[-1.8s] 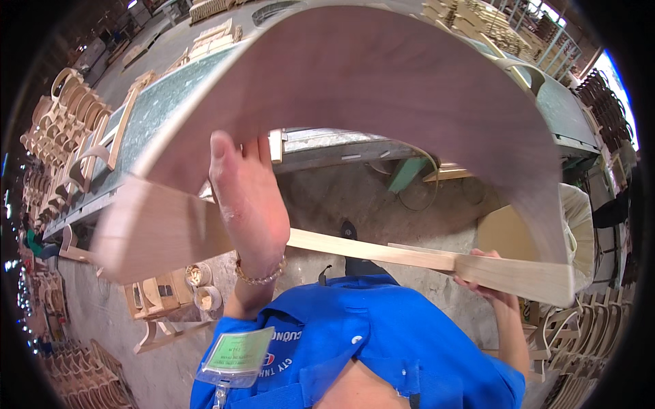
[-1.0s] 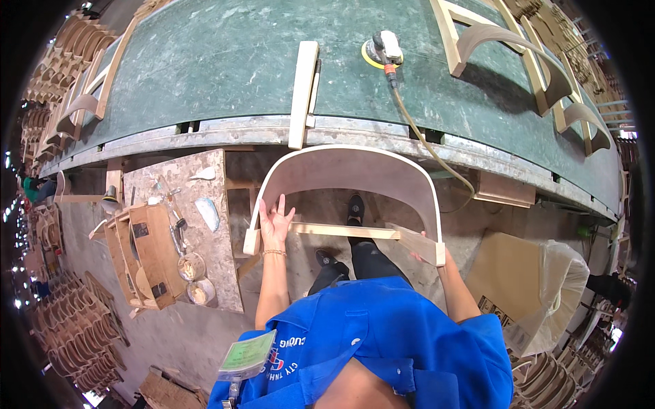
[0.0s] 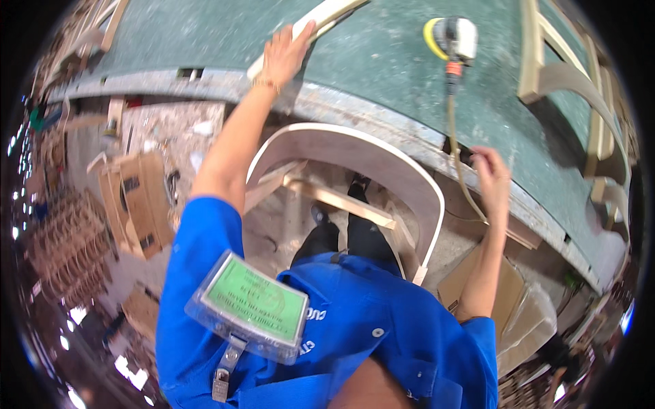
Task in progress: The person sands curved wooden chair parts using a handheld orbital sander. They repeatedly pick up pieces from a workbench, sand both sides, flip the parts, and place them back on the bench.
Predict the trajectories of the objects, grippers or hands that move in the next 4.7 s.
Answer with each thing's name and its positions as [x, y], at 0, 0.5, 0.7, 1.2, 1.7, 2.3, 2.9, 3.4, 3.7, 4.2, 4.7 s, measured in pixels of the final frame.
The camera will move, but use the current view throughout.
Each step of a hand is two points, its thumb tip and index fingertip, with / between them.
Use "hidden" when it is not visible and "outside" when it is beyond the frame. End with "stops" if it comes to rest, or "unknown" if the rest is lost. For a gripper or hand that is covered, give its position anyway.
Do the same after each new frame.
wooden chair frame with curved backrest: [353, 158] [353, 158] [345, 148] [366, 134] [368, 142] [374, 145] [372, 139] [371, 139] [372, 138] [380, 170] [369, 131]
orbital sander with yellow pad: [451, 40] [455, 39] [464, 43] [281, 184] [236, 181] [241, 177] [233, 177] [232, 177] [234, 175] [240, 163] [234, 145]
curved wooden stick: [312, 22] [305, 22] [300, 22] [284, 22] stops
left hand: [306, 45]/[314, 20] [218, 145]/[218, 134] [245, 194]/[243, 185] [256, 204]/[248, 187] stops
right hand: [478, 156]/[475, 149] [450, 31]/[466, 8] [463, 37]/[482, 18] [303, 194]/[286, 159] [252, 183]/[225, 158] [257, 182]/[228, 157] [251, 182]/[221, 161] [252, 182]/[222, 160] [255, 183]/[224, 160] [248, 159]/[219, 140] [245, 155]/[221, 132]

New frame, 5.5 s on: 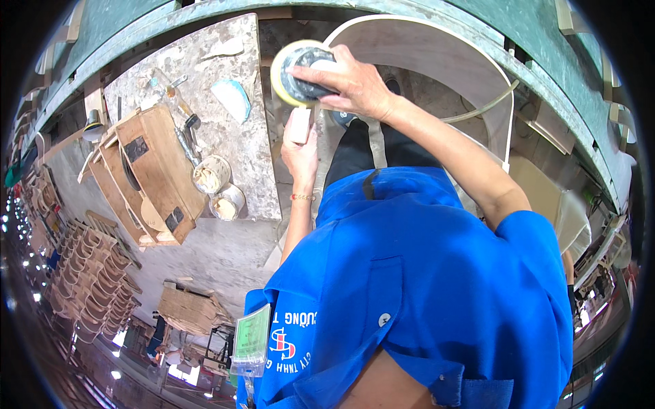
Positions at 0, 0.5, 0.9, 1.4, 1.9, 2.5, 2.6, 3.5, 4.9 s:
wooden chair frame with curved backrest: [425, 49] [421, 53] [419, 57] [415, 50] [417, 47] [414, 61] [417, 60] [412, 50] [412, 50]
orbital sander with yellow pad: [305, 74] [469, 133] [519, 166] [525, 146] [524, 144] [543, 50] [542, 42] [550, 56] [550, 56]
curved wooden stick: outside outside outside outside outside outside outside outside [517, 112]
left hand: [314, 126]/[295, 111] [287, 105]/[285, 96] [277, 110]/[274, 103] [272, 104]/[263, 99] [276, 98]/[270, 94] [285, 110]/[281, 110] [287, 112]/[282, 109] outside [322, 11]/[321, 4]
right hand: [322, 94]/[290, 67] [456, 155]/[467, 115] [512, 172]/[528, 150] [509, 160]/[521, 134] [507, 157]/[520, 131] [536, 59]/[556, 43] [534, 74]/[549, 59] [512, 122]/[508, 122] [517, 130]/[494, 104]

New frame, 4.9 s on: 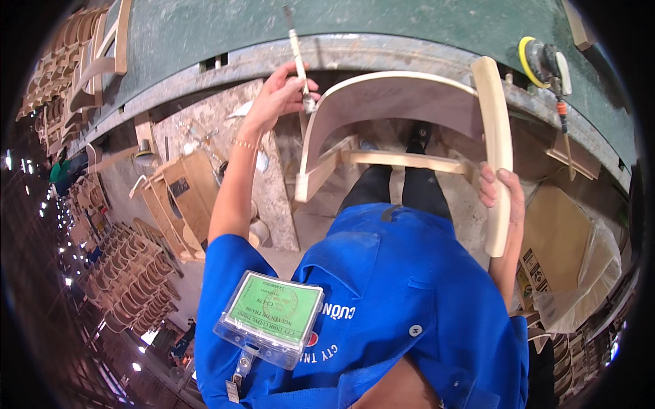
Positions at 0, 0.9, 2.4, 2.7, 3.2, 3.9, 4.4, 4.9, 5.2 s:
curved wooden stick: [497, 153] [476, 198] [386, 166] [389, 147] [307, 144] [334, 166] [565, 257] [604, 279] [605, 274]
thin metal chisel with taped grip: [298, 59] [278, 137] [275, 150] [276, 147] [277, 149] [254, 164] [407, 137] [532, 161] [535, 163]
left hand: [307, 79]/[310, 68] [296, 154]/[303, 140] [299, 157]/[305, 143] [300, 159]/[306, 146] [300, 160]/[306, 146] [291, 162]/[292, 149] [413, 147]/[413, 127] [515, 176]/[518, 164] [514, 176]/[516, 164]
right hand: [504, 172]/[485, 144] [485, 210]/[475, 175] [417, 195]/[432, 144] [394, 160]/[386, 88] [360, 163]/[353, 113] [344, 183]/[351, 157] [543, 242]/[556, 220] [579, 282]/[588, 264] [582, 275]/[589, 260]

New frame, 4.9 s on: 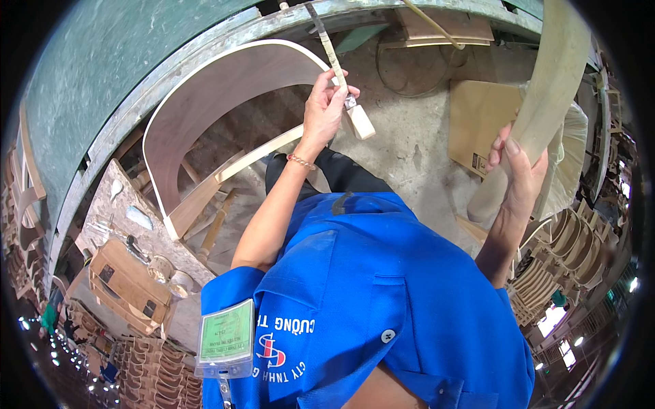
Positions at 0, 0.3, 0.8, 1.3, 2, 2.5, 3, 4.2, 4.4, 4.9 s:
wooden chair frame with curved backrest: [215, 87] [215, 87] [215, 87] [215, 87] [215, 87] [215, 87] [268, 92] hidden hidden hidden
curved wooden stick: [542, 102] [541, 97] [515, 79] [464, 52] [262, 130] outside stops
thin metal chisel with taped grip: [331, 56] [336, 54] [339, 53] [343, 61] [114, 122] [110, 60] stops
left hand: [347, 86]/[345, 73] [347, 87]/[345, 74] [352, 91]/[349, 78] [352, 96]/[351, 81] [143, 136]/[137, 133] [131, 151]/[127, 148] [186, 167]/[194, 173] unknown
right hand: [510, 139]/[513, 111] [511, 129]/[513, 107] [496, 119]/[508, 79] [453, 77]/[445, 8] [301, 157]/[295, 131] [309, 57]/[327, 22] [376, 130]/[372, 125] [604, 271]/[608, 208] unknown

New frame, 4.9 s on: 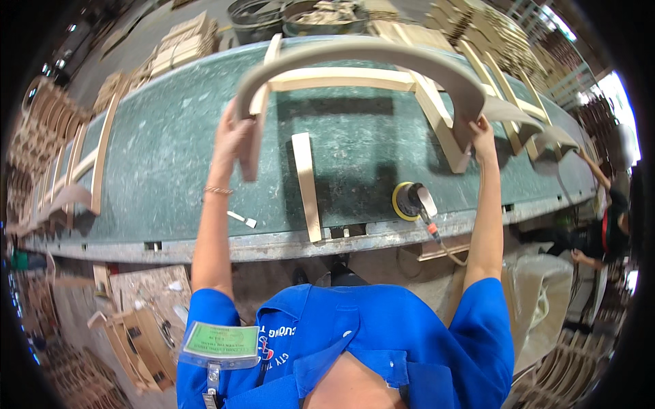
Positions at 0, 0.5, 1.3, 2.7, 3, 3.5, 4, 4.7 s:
wooden chair frame with curved backrest: [358, 53] [330, 108] stops
wooden chair frame with curved backrest: [70, 196] [70, 196] [70, 196] [77, 202] [77, 209] [66, 228] [71, 228] [63, 230]
orbital sander with yellow pad: [413, 201] [401, 198] [351, 215] [200, 200] [204, 200] [158, 195] [79, 257] [78, 252]
curved wooden stick: [306, 186] [276, 184] [171, 216] [83, 210] stops
thin metal chisel with taped grip: [238, 217] [238, 217] [178, 221] [166, 187] stops
left hand: [252, 120]/[241, 100] [294, 215]/[265, 197] [200, 247]/[180, 238] [102, 196]/[100, 196] [102, 195]/[102, 189] [50, 253]/[65, 217] [55, 254]/[72, 217] [41, 252]/[57, 217]
right hand: [465, 118]/[467, 105] [407, 204]/[412, 178] [367, 219]/[365, 192] [212, 210]/[215, 181] [216, 207]/[218, 178] [172, 194]/[167, 167] [108, 261]/[76, 261] [106, 260]/[73, 262]

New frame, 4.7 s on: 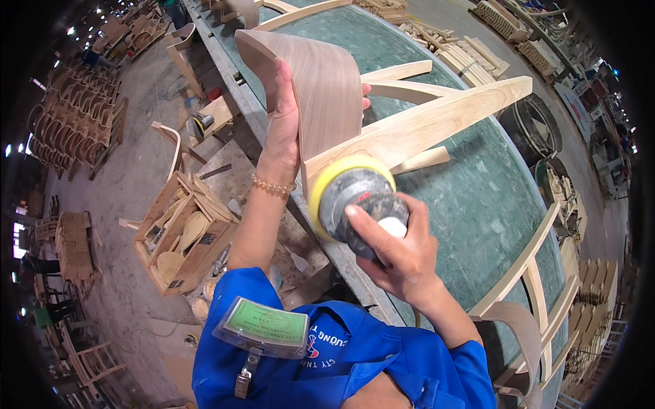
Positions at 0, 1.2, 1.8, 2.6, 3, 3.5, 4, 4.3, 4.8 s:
wooden chair frame with curved backrest: [319, 82] [318, 76] [330, 86] [413, 78] [343, 42] outside [337, 68] [393, 131] [398, 114]
orbital sander with yellow pad: [358, 204] [412, 84] [453, 88] [406, 171] [398, 261] [401, 267] stops
curved wooden stick: [414, 162] [414, 162] [414, 162] [414, 162] [414, 162] [417, 177] [434, 225] stops
left hand: [273, 62]/[349, 74] [300, 67]/[372, 74] [286, 68]/[358, 70] [278, 51]/[354, 54] [289, 10]/[337, 24] [326, 30]/[359, 29] [423, 124]/[417, 95] [316, 124]/[368, 110] [281, 95]/[329, 84]
right hand: [366, 255]/[345, 215] [416, 125]/[439, 64] [447, 118]/[467, 69] [412, 217]/[417, 164] [398, 277]/[409, 238] [394, 196]/[401, 169] [444, 221]/[418, 202] [454, 257]/[456, 255] [442, 253]/[439, 250]

